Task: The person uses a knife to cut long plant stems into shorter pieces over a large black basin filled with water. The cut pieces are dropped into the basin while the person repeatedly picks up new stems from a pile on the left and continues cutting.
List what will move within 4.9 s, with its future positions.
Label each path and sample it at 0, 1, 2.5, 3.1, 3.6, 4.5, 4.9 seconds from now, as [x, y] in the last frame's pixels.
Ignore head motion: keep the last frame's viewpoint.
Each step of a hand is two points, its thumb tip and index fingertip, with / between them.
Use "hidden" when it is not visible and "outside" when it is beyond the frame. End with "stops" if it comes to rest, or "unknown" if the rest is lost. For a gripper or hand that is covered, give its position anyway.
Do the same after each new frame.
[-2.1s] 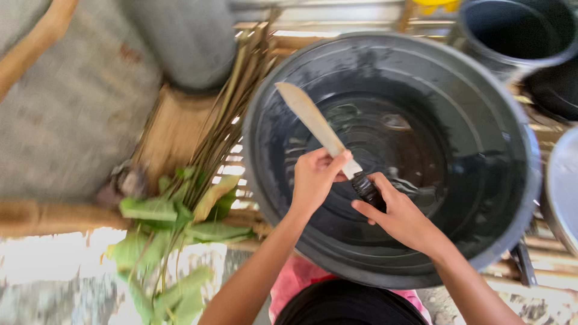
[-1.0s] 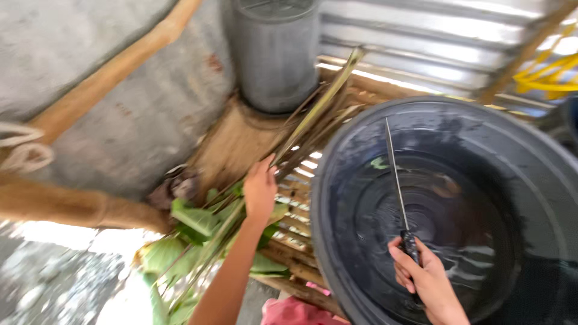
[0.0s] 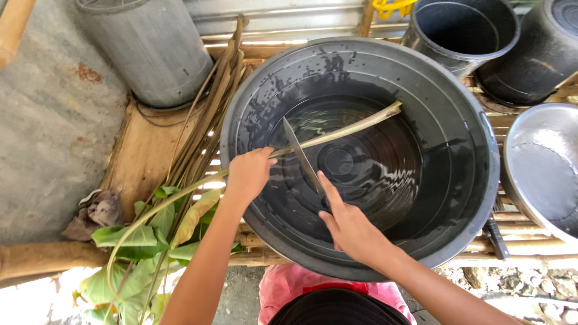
large knife with black handle: [309, 170] [304, 169] [395, 112] [347, 164] [319, 169] [295, 174] [288, 176]
long green taro stem with leaf: [239, 169] [255, 160] [279, 168] [272, 162] [261, 167] [265, 169] [257, 170]
left hand: [274, 160]/[272, 152] [287, 152]/[281, 152] [300, 163]/[295, 153] [289, 157]/[293, 147] [283, 165]/[281, 159] [280, 161]/[280, 162] [271, 161]/[276, 160]
right hand: [321, 214]/[322, 171] [319, 208]/[314, 170] [372, 109]/[376, 112] [347, 178]/[348, 152] [331, 200]/[326, 163] [301, 199]/[297, 165] [295, 196]/[289, 162]

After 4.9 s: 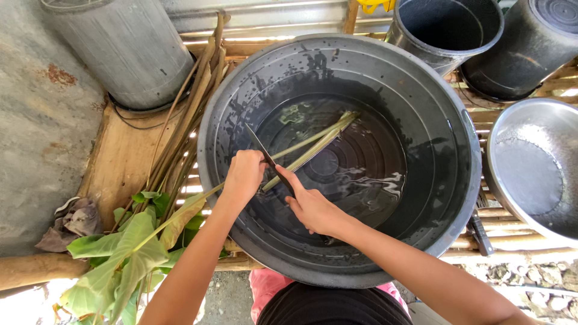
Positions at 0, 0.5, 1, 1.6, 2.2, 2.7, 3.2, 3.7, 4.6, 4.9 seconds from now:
large knife with black handle: [281, 178] [294, 163] [419, 104] [363, 146] [334, 165] [317, 164] [289, 193] [287, 206] [335, 188] [339, 191]
long green taro stem with leaf: [248, 172] [251, 171] [292, 165] [263, 137] [334, 166] [296, 179] hidden hidden hidden hidden
left hand: [263, 162]/[268, 161] [281, 164]/[279, 157] [299, 174]/[290, 163] [263, 141]/[268, 144] [320, 175]/[328, 170] [314, 180]/[318, 178] [179, 198]/[170, 195] [194, 202]/[183, 187] [225, 157]/[230, 143] [240, 165]/[238, 152]
right hand: [289, 199]/[282, 163] [289, 183]/[295, 172] [387, 125]/[395, 123] [373, 167]/[359, 178] [332, 169]/[340, 192] [323, 172]/[332, 196] [291, 172]/[298, 204] [280, 191]/[288, 211] [345, 172]/[327, 190] [334, 185]/[326, 180]

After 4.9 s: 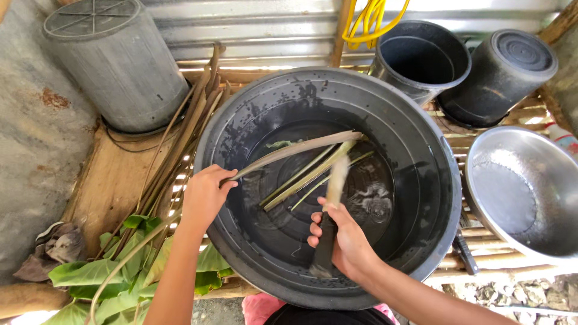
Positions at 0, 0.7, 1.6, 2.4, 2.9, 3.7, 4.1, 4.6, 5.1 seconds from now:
large knife with black handle: [331, 209] [286, 186] [334, 158] [317, 188] [303, 193] [294, 183] [350, 148] [442, 136] [337, 188]
long brownish taro stem with leaf: [212, 185] [232, 184] [283, 185] [245, 185] [264, 185] [263, 186] [272, 178] [304, 146] [321, 176]
left hand: [237, 184]/[236, 171] [261, 171]/[254, 172] [309, 174]/[311, 152] [262, 182]/[261, 178] [282, 182]/[279, 183] [285, 181]/[287, 176] [291, 183]/[287, 173] [279, 164]/[278, 173] [317, 184]/[312, 186]
right hand: [327, 204]/[320, 199] [297, 213]/[291, 177] [319, 157]/[320, 157] [328, 208]/[321, 180] [313, 219]/[306, 186] [299, 196]/[308, 170] [334, 160]/[340, 155] [445, 135]/[430, 131] [337, 177]/[335, 198]

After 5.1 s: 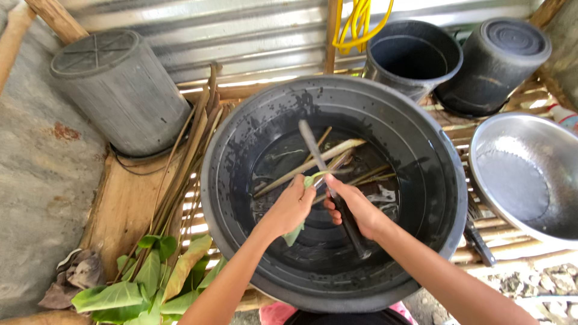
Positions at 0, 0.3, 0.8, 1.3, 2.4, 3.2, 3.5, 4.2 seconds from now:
large knife with black handle: [331, 188] [318, 190] [314, 199] [283, 202] [269, 217] [277, 212] [282, 218] [304, 193]
long brownish taro stem with leaf: [314, 178] [314, 190] [302, 191] [275, 203] hidden hidden hidden hidden
long taro stem with green leaf: hidden hidden hidden hidden hidden [160, 223] [153, 179] [233, 207]
left hand: [311, 186]/[306, 189] [316, 199]/[309, 196] [309, 202]/[300, 197] [277, 210]/[270, 205] [202, 239]/[197, 236] [172, 216]/[172, 214] [157, 183]/[151, 174] [258, 202]/[248, 183]
right hand: [330, 177]/[330, 197] [318, 183]/[326, 204] [309, 185]/[315, 207] [286, 188]/[293, 214] [265, 212]/[280, 228] [272, 209]/[283, 223] [276, 212]/[287, 229] [313, 210]/[306, 184]

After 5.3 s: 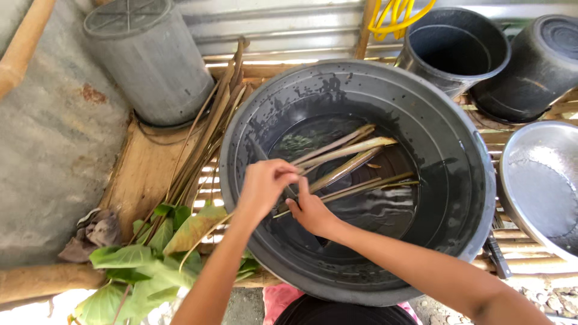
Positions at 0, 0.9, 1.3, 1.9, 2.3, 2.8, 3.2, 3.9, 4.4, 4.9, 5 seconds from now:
large knife with black handle: [287, 190] [467, 100] [338, 197] [323, 180] [323, 182] [291, 205] [288, 204] [294, 199] [305, 210] [308, 202] [309, 201]
long taro stem with green leaf: [266, 185] [282, 154] [283, 141] [321, 173] [319, 175] hidden hidden hidden hidden hidden hidden
taro stem with yellowing leaf: hidden hidden hidden [199, 211] [199, 211] [199, 211] [199, 211] [177, 108] [241, 125] [250, 183] [251, 186]
left hand: [295, 177]/[294, 168] [270, 161]/[272, 166] [284, 159]/[286, 132] [303, 193]/[309, 133] [306, 185]/[313, 131] [219, 215]/[203, 195] [218, 196]/[205, 186] [167, 118]/[173, 112] [233, 133]/[238, 128] [242, 186]/[244, 182] [242, 191]/[245, 185]
right hand: [289, 200]/[295, 185] [440, 121]/[452, 110] [340, 187]/[343, 210] [321, 171]/[333, 195] [320, 168]/[332, 194] [290, 185]/[302, 212] [283, 191]/[297, 211] [292, 186]/[299, 204] [292, 193]/[303, 207] [308, 165]/[303, 198] [306, 165]/[305, 198]

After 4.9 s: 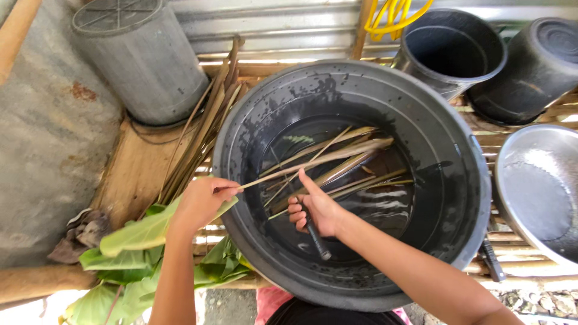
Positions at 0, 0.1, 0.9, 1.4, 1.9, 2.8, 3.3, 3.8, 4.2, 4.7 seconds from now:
large knife with black handle: [302, 206] [302, 205] [301, 190] [307, 184] [307, 179] [302, 182] [356, 137] [398, 140] [309, 161] [306, 168]
taro stem with yellowing leaf: [244, 187] [245, 190] [265, 185] [268, 186] [272, 182] [257, 180] [272, 168] [296, 154] [302, 167] [282, 178]
left hand: [235, 190]/[237, 186] [235, 195]/[238, 189] [288, 180]/[285, 170] [291, 180]/[295, 173] [295, 176]/[300, 170] [288, 168]/[294, 157] [281, 174]/[277, 164] [280, 167]/[277, 162] [304, 170]/[297, 168] [300, 171]/[295, 167]
right hand: [301, 168]/[296, 202] [299, 169]/[298, 202] [296, 172]/[305, 199] [302, 169]/[310, 193] [307, 164]/[314, 190] [313, 159]/[304, 191] [351, 132]/[351, 144] [412, 120]/[394, 139] [311, 158]/[315, 183] [308, 158]/[317, 185]

